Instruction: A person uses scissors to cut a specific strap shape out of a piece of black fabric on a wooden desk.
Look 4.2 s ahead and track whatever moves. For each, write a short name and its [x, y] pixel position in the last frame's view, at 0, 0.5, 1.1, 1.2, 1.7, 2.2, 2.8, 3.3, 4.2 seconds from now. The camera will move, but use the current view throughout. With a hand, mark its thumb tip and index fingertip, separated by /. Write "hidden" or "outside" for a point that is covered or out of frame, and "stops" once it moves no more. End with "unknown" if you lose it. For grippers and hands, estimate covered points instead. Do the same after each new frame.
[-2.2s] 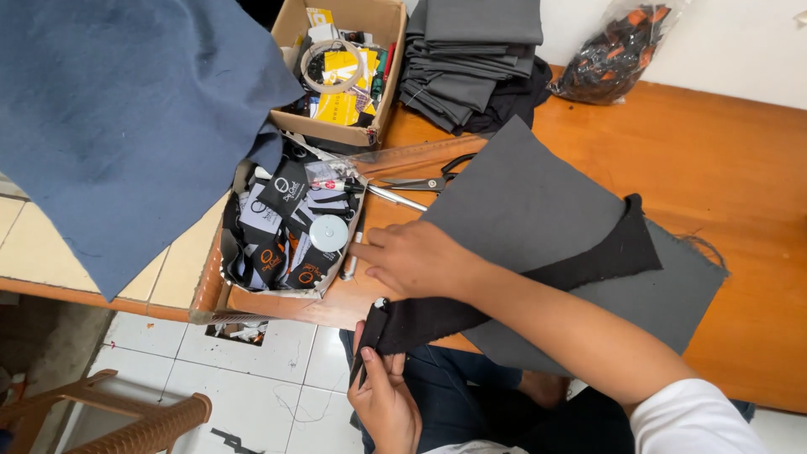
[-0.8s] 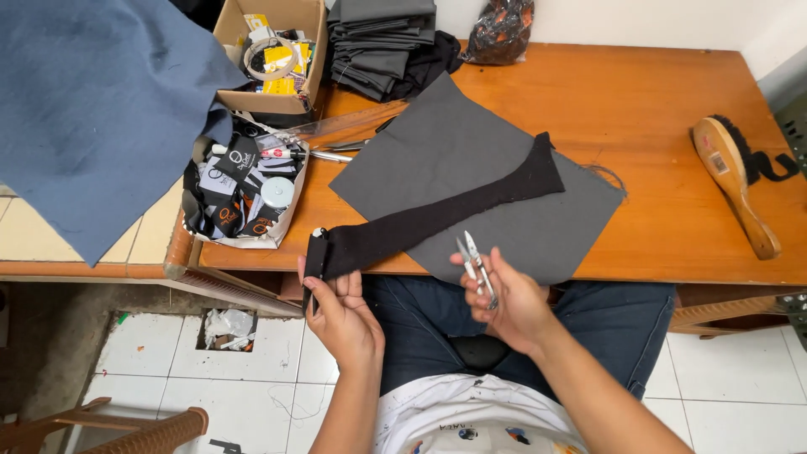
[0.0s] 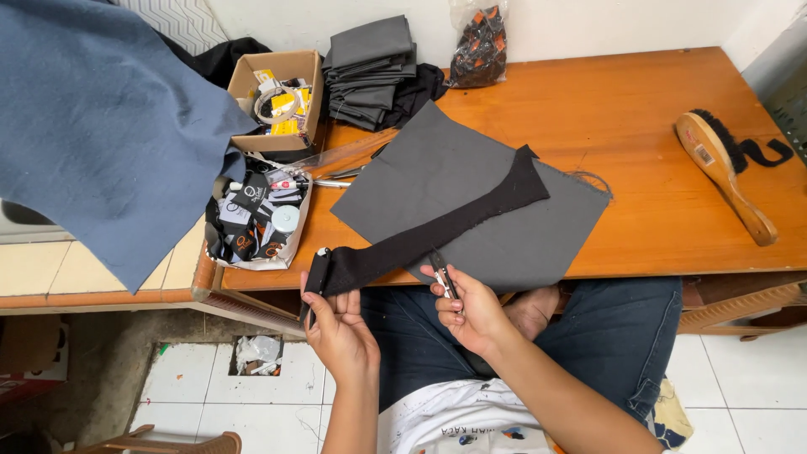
long black fabric strip: [444, 228] [441, 259] [442, 259] [442, 259] [445, 258] [445, 257] [447, 257] [455, 251] [474, 241]
black thread snips with label: [445, 281] [439, 312] [432, 308] [434, 309] [437, 313] [438, 313] [441, 313] [443, 316] [453, 323]
black and white thread snips: [315, 282] [312, 331] [310, 336] [311, 335] [315, 333] [316, 332] [308, 333] hidden hidden
left hand: [304, 296]/[304, 271] [298, 348]/[302, 319] [298, 352]/[301, 325] [299, 351]/[303, 325] [301, 349]/[304, 325] [301, 348]/[306, 325] [288, 363]/[283, 333] [359, 308]/[360, 304] [423, 301]/[429, 294]
right hand: [448, 267]/[424, 268] [440, 297]/[424, 310] [431, 294]/[423, 311] [432, 295]/[424, 312] [436, 300]/[427, 317] [437, 300]/[427, 316] [439, 302]/[433, 317] [442, 307]/[428, 310] [453, 313]/[441, 326]

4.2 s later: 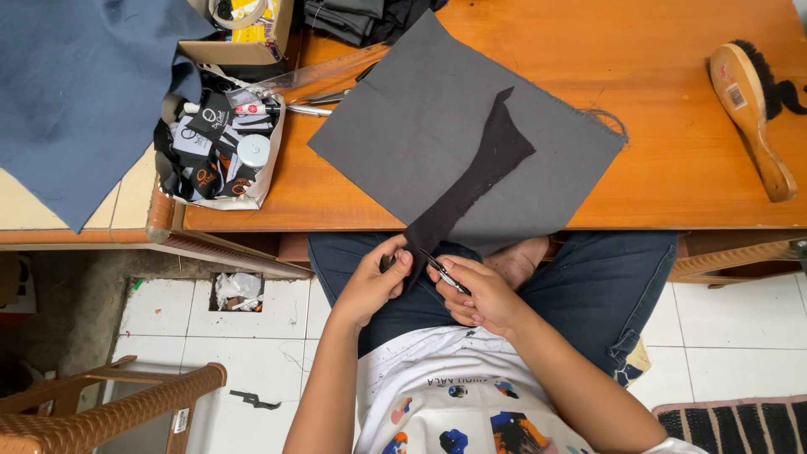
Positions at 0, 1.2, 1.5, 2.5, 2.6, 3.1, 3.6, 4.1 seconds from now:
left hand: [411, 249]/[417, 241] [418, 271]/[411, 277] [417, 270]/[409, 279] [418, 270]/[409, 280] [418, 271]/[409, 281] [420, 274]/[407, 285] stops
right hand: [444, 263]/[431, 277] [441, 263]/[434, 293] [437, 266]/[444, 295] [433, 267]/[446, 294] [432, 268]/[445, 295] [429, 266]/[442, 293] stops

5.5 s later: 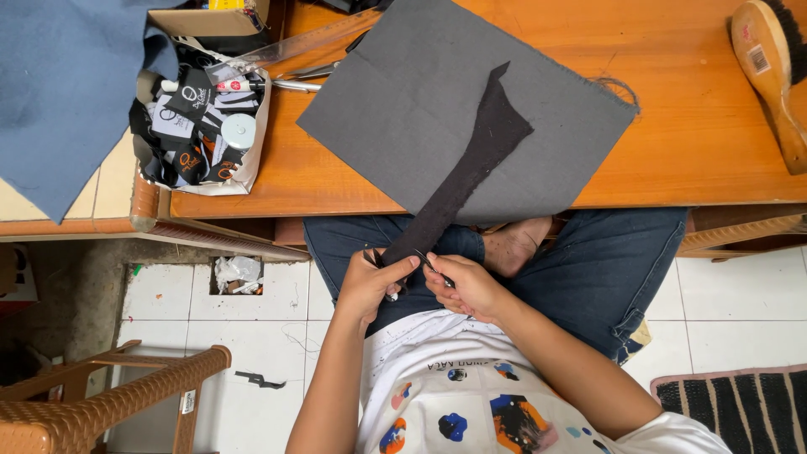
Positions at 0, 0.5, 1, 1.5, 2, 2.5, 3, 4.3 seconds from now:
black thread snips with label: [435, 269] [434, 269] [428, 267] [428, 267] [426, 266] [426, 268] [426, 268] [301, 146]
left hand: [418, 261]/[404, 274] [420, 264]/[402, 277] [418, 267]/[404, 277] [413, 262]/[403, 272] [415, 261]/[404, 275] [413, 261]/[402, 274] [413, 264]/[403, 276] [391, 250]/[405, 244]
right hand: [426, 253]/[440, 281] [425, 253]/[439, 280] [422, 252]/[435, 280] [422, 253]/[433, 280] [420, 252]/[431, 280] [421, 254]/[432, 281] [420, 255]/[433, 283] [389, 315]/[398, 297]

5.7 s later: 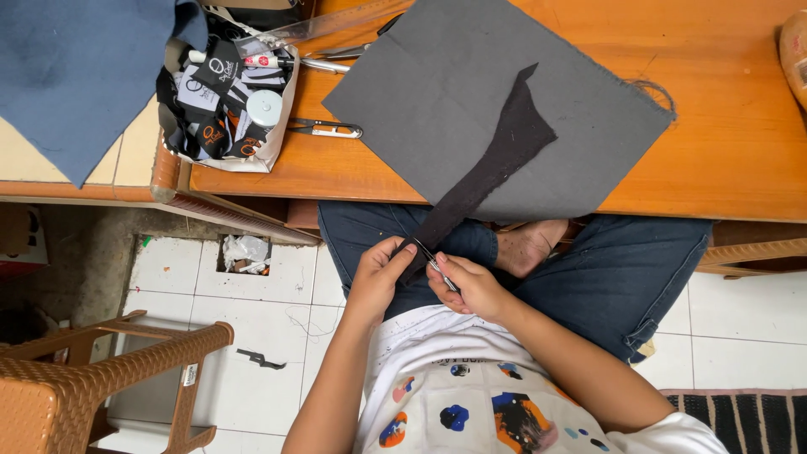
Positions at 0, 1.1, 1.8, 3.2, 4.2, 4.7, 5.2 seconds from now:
long black fabric strip: [489, 170] [488, 171] [489, 170] [491, 168] [503, 152] stops
short black fabric strap: hidden hidden hidden hidden [415, 249] [466, 279] [484, 286]
black and white thread snips: [436, 266] [436, 263] [437, 267] [437, 267] [475, 270] [505, 292] [507, 298]
left hand: [411, 247]/[418, 257] [415, 250]/[421, 257] [417, 250]/[422, 258] [419, 249]/[423, 257] [415, 265]/[418, 241] [474, 298]/[474, 263] [492, 295]/[488, 273]
right hand: [438, 253]/[438, 282] [436, 249]/[440, 279] [439, 255]/[443, 284] [437, 255]/[445, 284] [483, 245]/[469, 282] [486, 299]/[489, 291] [520, 288]/[506, 317]

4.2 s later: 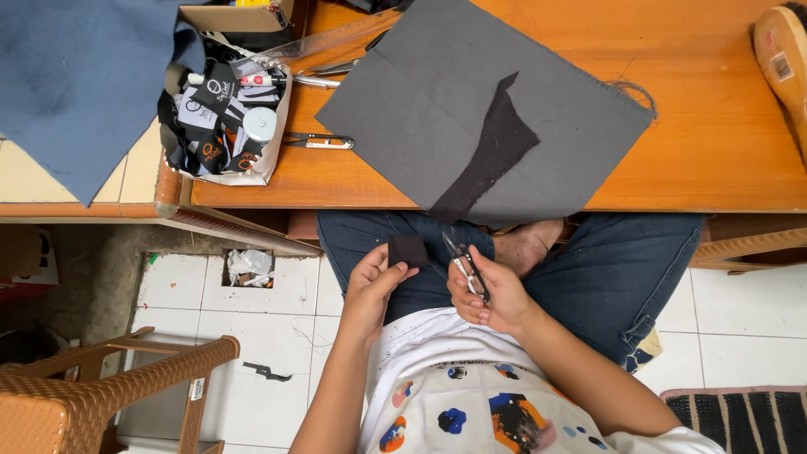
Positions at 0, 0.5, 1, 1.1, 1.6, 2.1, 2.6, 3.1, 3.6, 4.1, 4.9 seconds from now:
short black fabric strap: [407, 251] [456, 277] [473, 283] [468, 282] [471, 279] [491, 287] [532, 301] [525, 283] [543, 337] [520, 331] [528, 354]
black and white thread snips: [467, 269] [494, 289] [497, 294] [503, 296] [505, 305] [553, 269] [667, 234] [686, 242] [638, 290] [617, 276] [514, 317]
left hand: [407, 265]/[410, 243] [464, 294]/[463, 261] [481, 291]/[477, 270] [480, 288]/[477, 269] [488, 284]/[485, 271] [485, 275]/[498, 271] [501, 355]/[476, 357] [481, 318]/[475, 297] [480, 364]/[504, 310] [532, 320]/[547, 309] [525, 318]/[484, 349]
right hand: [473, 244]/[461, 281] [477, 295]/[479, 288] [508, 283]/[497, 313] [516, 279]/[497, 320] [519, 273]/[493, 323] [501, 286]/[541, 290] [597, 237]/[639, 259] [618, 240]/[653, 265] [572, 305]/[619, 321] [630, 296]/[607, 296] [552, 340]/[517, 290]

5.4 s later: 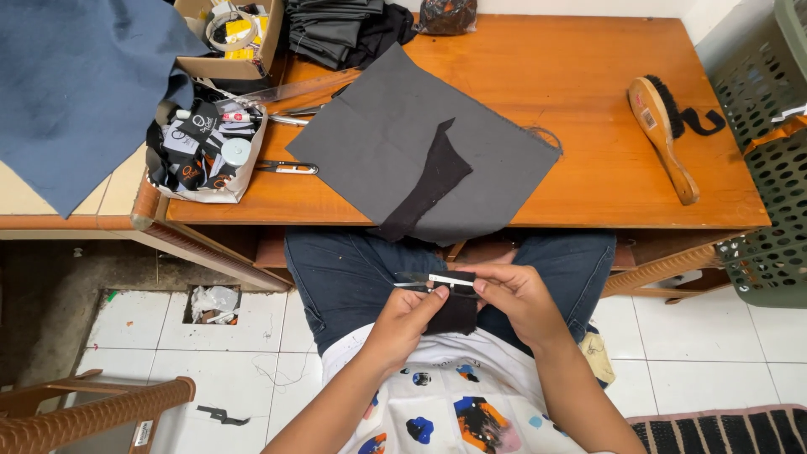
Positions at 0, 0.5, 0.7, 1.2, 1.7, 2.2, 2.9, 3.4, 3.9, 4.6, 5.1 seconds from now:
left hand: [445, 288]/[450, 317] [456, 298]/[470, 299] [454, 296]/[464, 294] [459, 293]/[461, 285] [440, 281]/[451, 274] [430, 281]/[442, 275] [437, 288]/[441, 278] [433, 279]/[443, 277] [442, 292]/[427, 272] [454, 296]/[454, 287] [438, 293]/[441, 286]
right hand: [474, 281]/[456, 269] [461, 290]/[455, 280] [460, 289]/[454, 272] [458, 293]/[451, 270] [459, 283]/[447, 279] [458, 282]/[456, 264] [457, 290]/[451, 274] [469, 292]/[448, 283] [462, 293]/[447, 279] [462, 283]/[452, 275] [462, 290]/[449, 279]

